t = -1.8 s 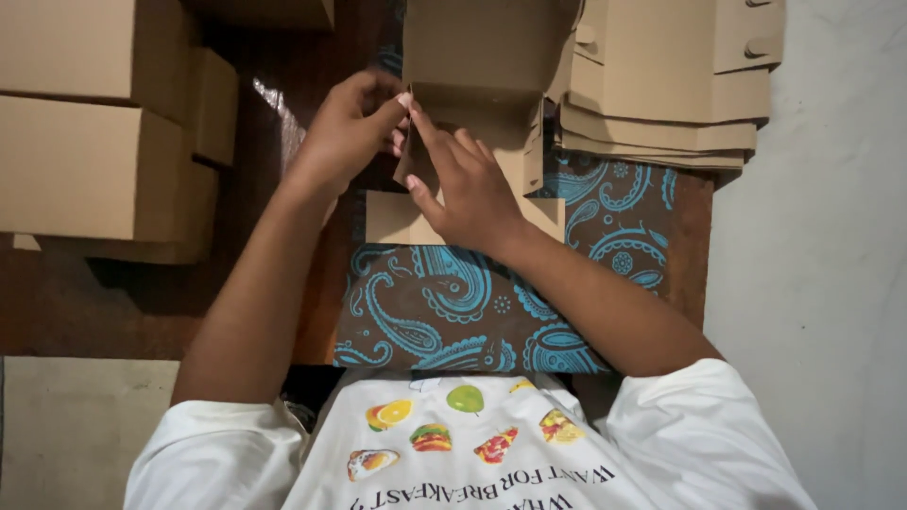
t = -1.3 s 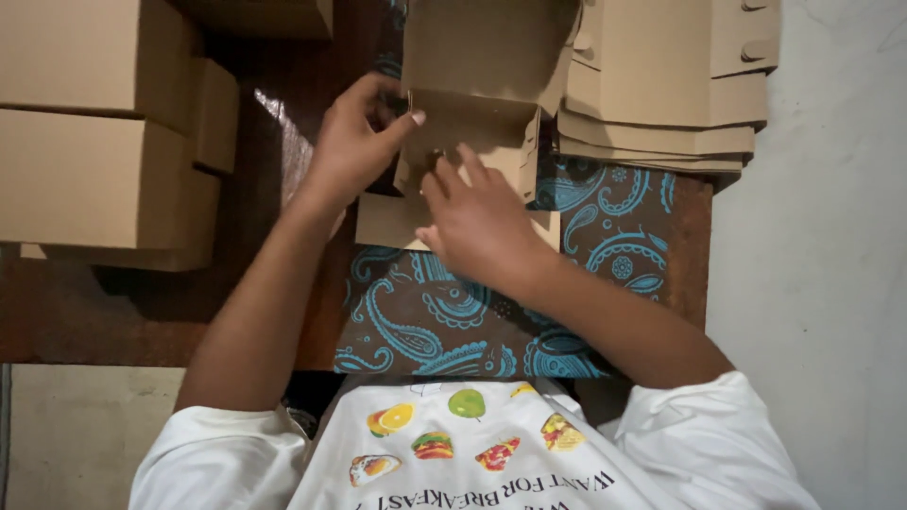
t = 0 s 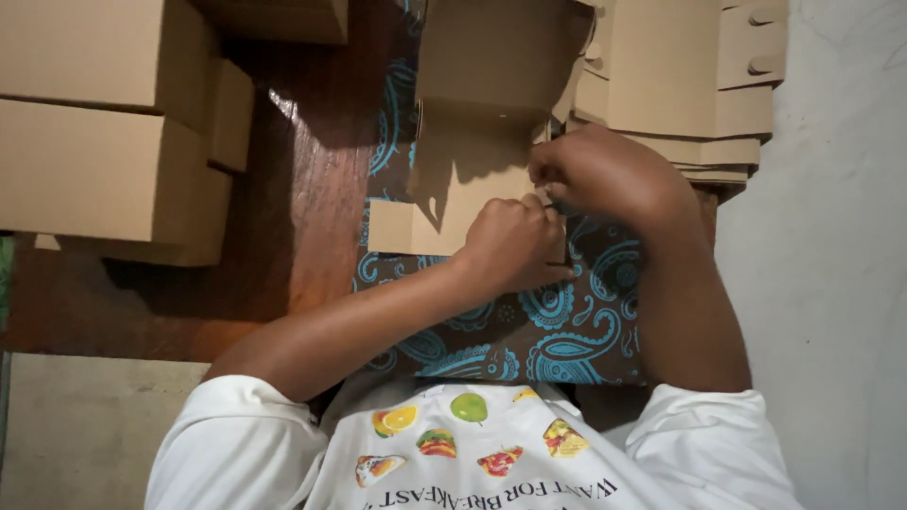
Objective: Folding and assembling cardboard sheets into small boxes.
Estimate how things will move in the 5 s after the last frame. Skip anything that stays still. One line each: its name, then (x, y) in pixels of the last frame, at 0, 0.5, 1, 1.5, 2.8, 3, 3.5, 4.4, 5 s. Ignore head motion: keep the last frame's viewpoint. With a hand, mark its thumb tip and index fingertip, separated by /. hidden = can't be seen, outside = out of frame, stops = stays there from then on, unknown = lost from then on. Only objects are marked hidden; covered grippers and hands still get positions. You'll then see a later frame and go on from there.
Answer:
small brown cardboard box with scalloped lid: (486, 119) (498, 101) (475, 85) (477, 87) (485, 86) stops
left hand: (560, 278)/(538, 219) (537, 210)/(518, 229) (522, 141)/(506, 169) (536, 162)/(536, 166) (528, 174)/(536, 162) (529, 174)/(534, 164) (528, 174)/(539, 162) (438, 173)/(418, 198) (413, 161)/(416, 153)
right hand: (547, 186)/(543, 183) (552, 171)/(547, 170) (530, 163)/(524, 123) (545, 158)/(553, 118) (536, 168)/(543, 160) (537, 167)/(542, 158) (533, 167)/(544, 155) (434, 221)/(432, 193) (452, 201)/(459, 195)

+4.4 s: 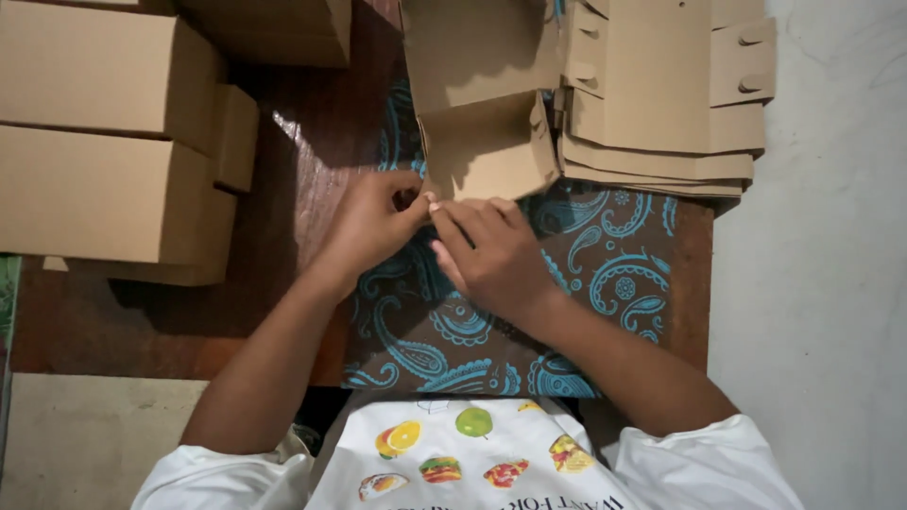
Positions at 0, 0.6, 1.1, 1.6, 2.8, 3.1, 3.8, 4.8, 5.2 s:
left hand: (436, 192)/(417, 217) (412, 180)/(414, 172) (414, 187)/(416, 184) (436, 187)/(431, 188) (434, 187)/(427, 190) (417, 183)/(424, 192) (422, 181)/(421, 196) (442, 183)/(442, 208) (443, 184)/(441, 206)
right hand: (432, 239)/(430, 212) (450, 219)/(456, 213) (461, 200)/(468, 191) (440, 210)/(440, 185) (445, 200)/(443, 176) (448, 204)/(442, 178) (446, 201)/(435, 171) (448, 211)/(439, 174) (443, 200)/(444, 181)

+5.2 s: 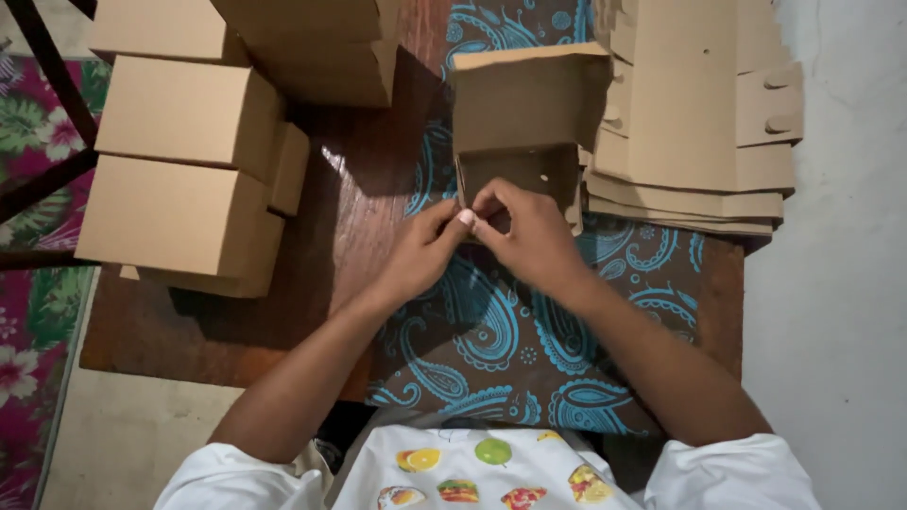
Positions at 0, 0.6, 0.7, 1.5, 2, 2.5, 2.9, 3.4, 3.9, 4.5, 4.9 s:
small brown cardboard box with scalloped lid: (523, 142) (529, 167) (528, 158) (532, 151) (540, 125) (529, 143) (530, 135) (534, 138) (523, 152) stops
left hand: (471, 213)/(469, 233) (456, 220)/(443, 229) (452, 222)/(439, 231) (459, 200)/(446, 220) (487, 167)/(460, 171) (492, 179)/(462, 157) (491, 183)/(462, 116) (493, 199)/(469, 133) (480, 187)/(466, 160) (478, 188)/(463, 178) (480, 189)/(464, 179)
right hand: (471, 227)/(472, 210) (462, 240)/(468, 219) (484, 249)/(484, 236) (602, 145)/(605, 75) (618, 131)/(621, 57) (610, 150)/(601, 98) (590, 122)/(604, 76) (595, 142)/(602, 87) (586, 186)/(577, 145) (595, 201)/(581, 164) (581, 204)/(583, 162)

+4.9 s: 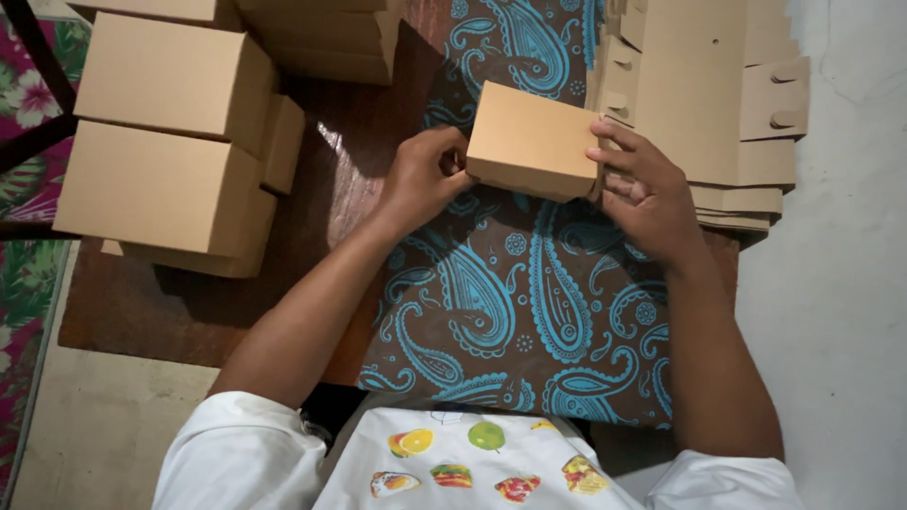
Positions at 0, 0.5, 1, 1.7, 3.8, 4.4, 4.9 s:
left hand: (482, 173)/(466, 162) (482, 172)/(464, 163) (477, 196)/(475, 111) (478, 160)/(467, 93) unknown
right hand: (585, 193)/(590, 149) (577, 193)/(586, 154) (572, 199)/(576, 163) (575, 192)/(583, 161) (605, 178)/(588, 118) (608, 176)/(588, 120) (582, 223)/(570, 213)

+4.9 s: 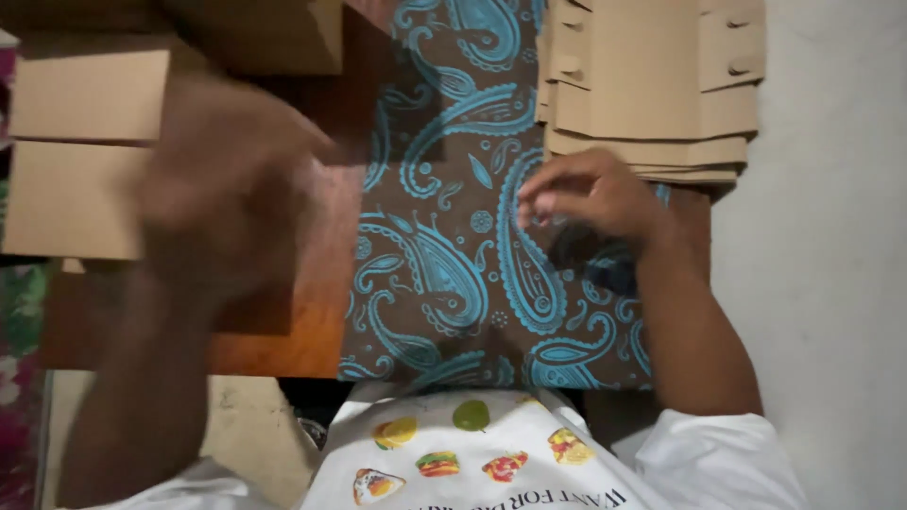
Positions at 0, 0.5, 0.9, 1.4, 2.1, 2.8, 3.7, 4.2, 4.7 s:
flat die-cut cardboard sheet: (646, 57) (646, 57) (638, 50) (664, 44) (665, 41) (648, 46) (588, 51) (497, 188) (466, 178)
left hand: (285, 125)/(292, 131) (492, 171)/(483, 173) (483, 165)/(475, 172) (494, 166)/(510, 139) (577, 161)/(589, 104) (583, 131)/(577, 60) (509, 49)/(508, 21) (438, 64)/(451, 40) (415, 37)/(428, 27)
right hand: (538, 198)/(525, 190) (607, 147)/(616, 107) (632, 114)/(626, 100) (704, 77)/(693, 92) (706, 75)/(693, 92) (657, 96)/(647, 96) (607, 136)/(587, 120) (542, 220)/(522, 224) (599, 186)/(601, 123)

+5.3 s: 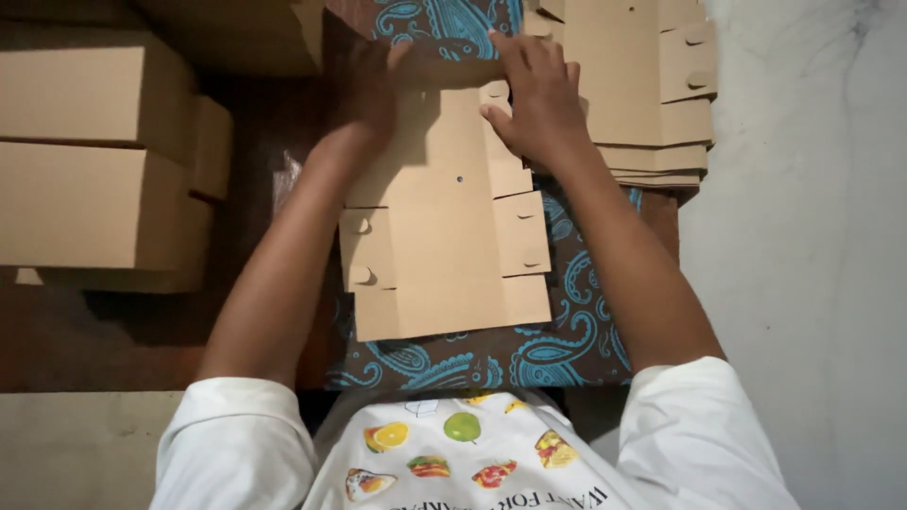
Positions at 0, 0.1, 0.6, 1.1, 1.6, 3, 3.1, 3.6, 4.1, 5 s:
flat die-cut cardboard sheet: (445, 193) (441, 191) (438, 187) (439, 194) (437, 189) (437, 192) (436, 192) (436, 191) (437, 190) (431, 166)
left hand: (397, 59)/(401, 58) (381, 77)/(404, 40) (434, 108)/(407, 34) (421, 103)/(410, 86) (444, 143)/(438, 79) (448, 151)/(447, 92) (447, 151)/(446, 94) (450, 150)/(444, 96) (442, 158)/(428, 91) (419, 174)/(406, 152)
right hand: (486, 109)/(495, 34) (480, 112)/(500, 34) (491, 75)/(490, 54) (471, 113)/(459, 98) (451, 129)/(438, 82) (474, 92)/(478, 46) (470, 98)/(467, 53) (483, 107)/(475, 65) (475, 108)/(478, 65) (477, 49)/(473, 43)

